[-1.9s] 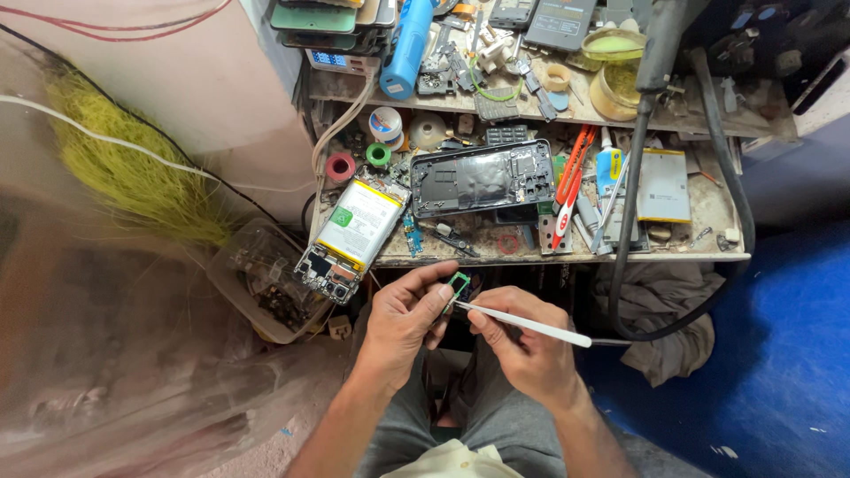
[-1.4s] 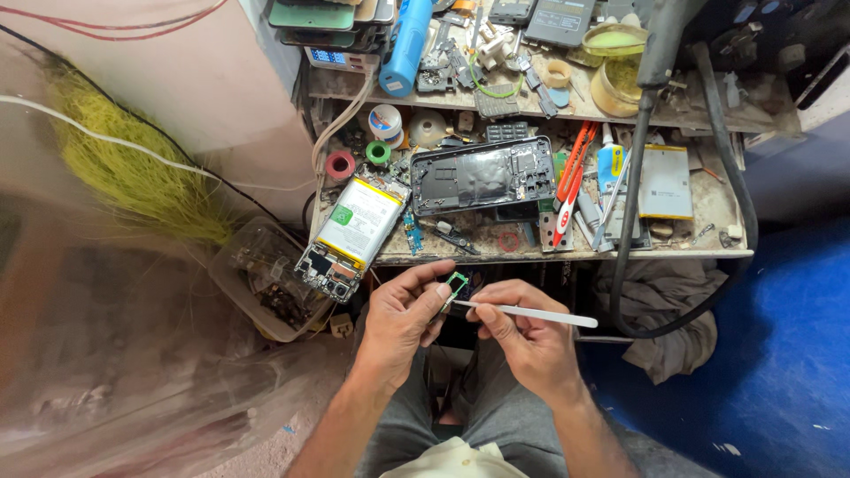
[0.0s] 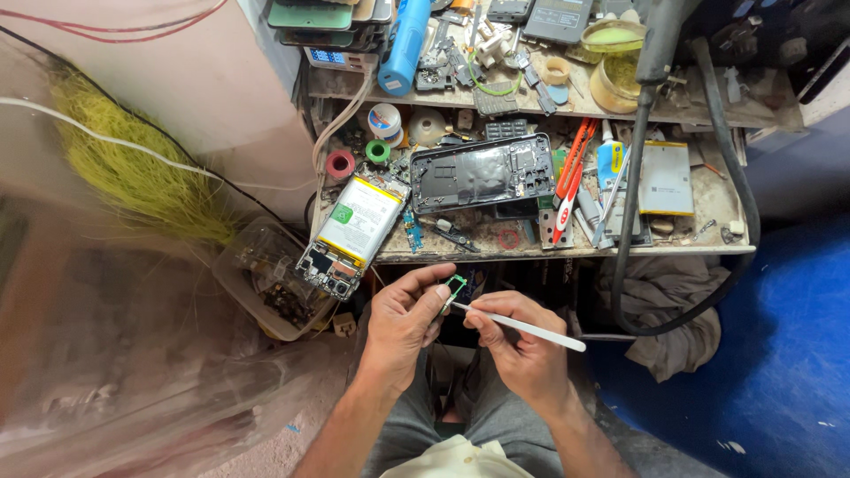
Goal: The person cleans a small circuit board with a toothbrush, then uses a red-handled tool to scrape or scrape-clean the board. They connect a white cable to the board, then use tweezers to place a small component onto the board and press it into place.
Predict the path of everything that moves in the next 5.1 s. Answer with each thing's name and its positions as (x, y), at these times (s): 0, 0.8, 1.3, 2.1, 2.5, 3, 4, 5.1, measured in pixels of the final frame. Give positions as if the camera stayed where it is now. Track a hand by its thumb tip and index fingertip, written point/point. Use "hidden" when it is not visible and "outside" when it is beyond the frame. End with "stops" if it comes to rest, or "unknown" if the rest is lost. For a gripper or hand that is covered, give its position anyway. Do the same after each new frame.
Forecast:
small green circuit board: (452, 291) (463, 292) (463, 295) (454, 295) (452, 296) (459, 297) (443, 311) (487, 282)
silver tweezers: (521, 325) (527, 325) (524, 308) (534, 309) (523, 311) (518, 309) hidden (582, 181)
left hand: (445, 289)/(452, 270) (452, 298)/(458, 279) (449, 299)/(459, 306) (439, 292)/(455, 300) (439, 293)/(453, 301) (444, 296)/(454, 305) (430, 312)/(442, 305) (381, 253)/(318, 191)
right hand: (474, 317)/(476, 306) (482, 323)/(480, 313) (487, 315)/(480, 310) (491, 313)/(488, 308) (479, 314)/(475, 307) (477, 315)/(472, 312) (580, 200)/(604, 184) (500, 294)/(491, 270)

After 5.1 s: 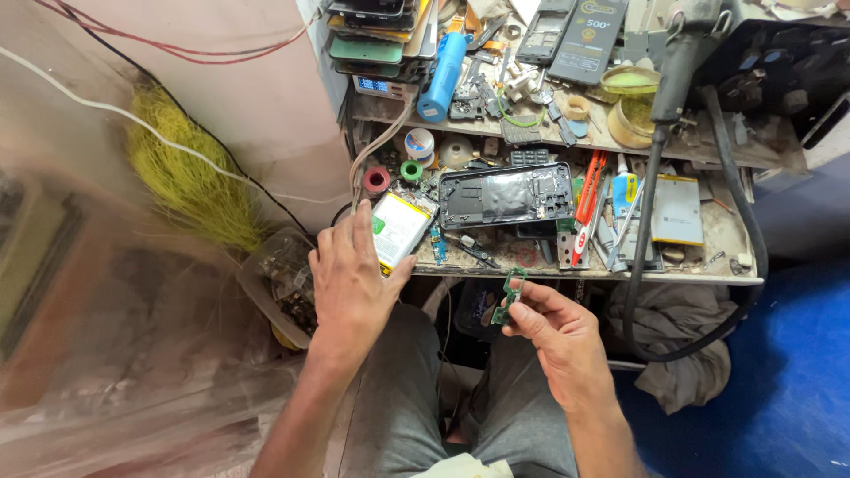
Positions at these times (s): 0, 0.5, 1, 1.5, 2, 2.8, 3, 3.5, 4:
small green circuit board: (509, 297) (509, 300) (488, 295) (476, 316) (473, 328) (470, 376) stops
opened phone with yellow-edged battery: (392, 239) (376, 253) (401, 320) (438, 363) (440, 372) (455, 438) stops
left hand: (412, 263)/(362, 203) (391, 278)/(340, 211) (411, 349)/(366, 285) (439, 394)/(413, 334) (444, 403)/(415, 345) (456, 379)/(465, 369) (453, 377)/(464, 374) (448, 379)/(462, 375) (445, 380)/(459, 376)
right hand: (521, 309)/(513, 286) (522, 309)/(515, 285) (501, 305)/(498, 280) (489, 326)/(490, 307) (488, 339)/(486, 325) (488, 384)/(482, 371) stops

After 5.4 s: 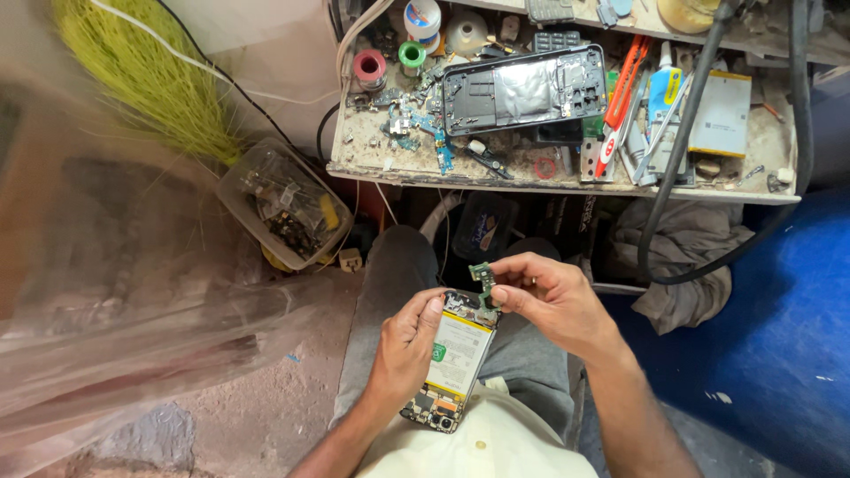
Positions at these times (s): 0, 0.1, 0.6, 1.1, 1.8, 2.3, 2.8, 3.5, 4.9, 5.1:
small green circuit board: (485, 285) (480, 284) (476, 289) (466, 303) (460, 306) (457, 306) (462, 317) (458, 315) (450, 315) (449, 313)
left hand: (440, 299)/(454, 296) (440, 299)/(454, 296) (441, 300)/(453, 297) (439, 301)/(452, 296) (437, 302)/(451, 296) (439, 305)/(449, 298) (442, 304)/(445, 297) (433, 308)/(438, 294) (425, 332)/(425, 304) (425, 331)/(421, 304)
right hand: (498, 293)/(490, 271) (493, 291)/(486, 270) (489, 295)/(480, 275) (482, 307)/(470, 288) (481, 310)/(475, 295) (480, 313)/(473, 300) (486, 316)/(476, 294) (487, 316)/(473, 300) (476, 328)/(475, 312) (478, 320)/(473, 310)

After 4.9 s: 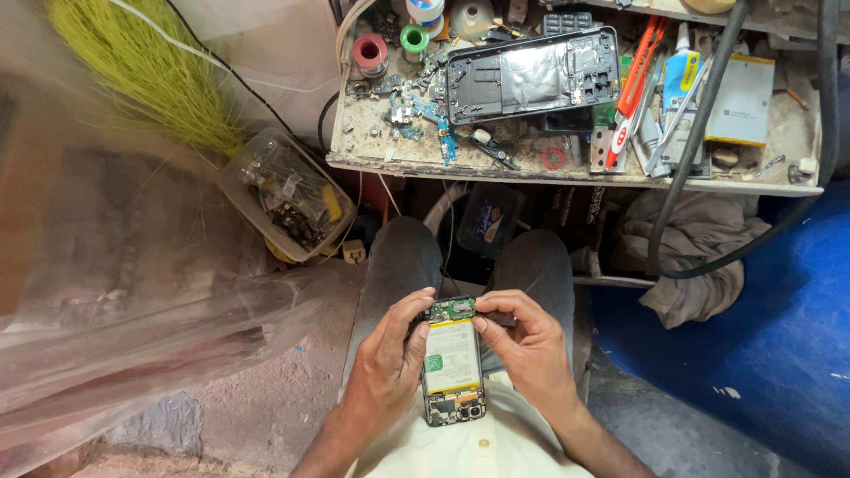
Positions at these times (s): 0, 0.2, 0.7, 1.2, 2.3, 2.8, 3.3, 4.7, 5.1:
left hand: (426, 328)/(426, 300) (426, 327)/(422, 300) (428, 328)/(419, 303) (429, 328)/(427, 304) (422, 330)/(416, 315) (418, 336)/(416, 319) (417, 325)/(413, 312) (426, 326)/(422, 315) (429, 329)/(424, 316)
right hand: (478, 324)/(477, 308) (481, 316)/(476, 306) (478, 316)/(478, 296) (478, 309)/(479, 302) (470, 312)/(460, 299) (467, 313)/(458, 301) (460, 316)/(452, 302) (451, 321)/(447, 310) (444, 330)/(446, 308)

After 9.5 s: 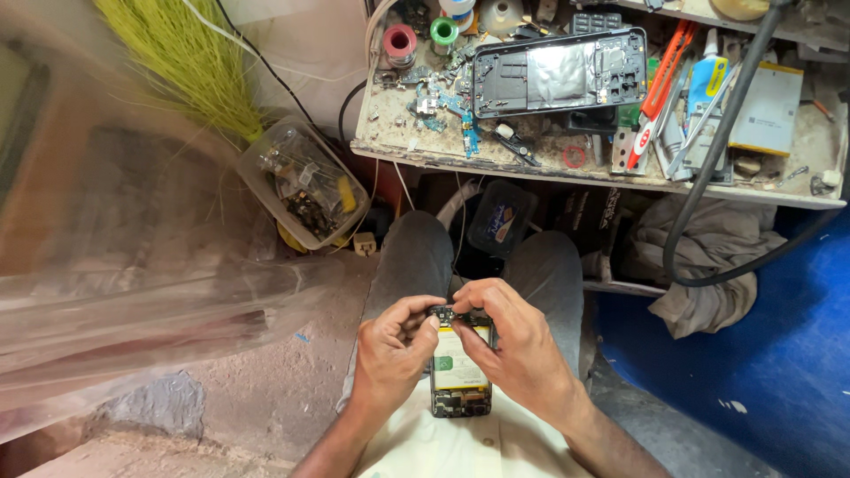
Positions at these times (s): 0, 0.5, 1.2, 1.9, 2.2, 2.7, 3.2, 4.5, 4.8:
left hand: (435, 321)/(442, 306) (435, 320)/(443, 302) (449, 324)/(451, 311) (449, 326)/(451, 313) (443, 332)/(451, 320) (442, 327)/(442, 328) (447, 330)/(451, 328) (445, 319)/(446, 308) (447, 318)/(442, 306)
right hand: (458, 328)/(465, 306) (457, 326)/(466, 302) (481, 327)/(478, 315) (478, 325)/(478, 322) (477, 325)/(476, 322) (474, 329)/(471, 321) (481, 323)/(476, 321) (463, 323)/(465, 304) (465, 323)/(466, 308)

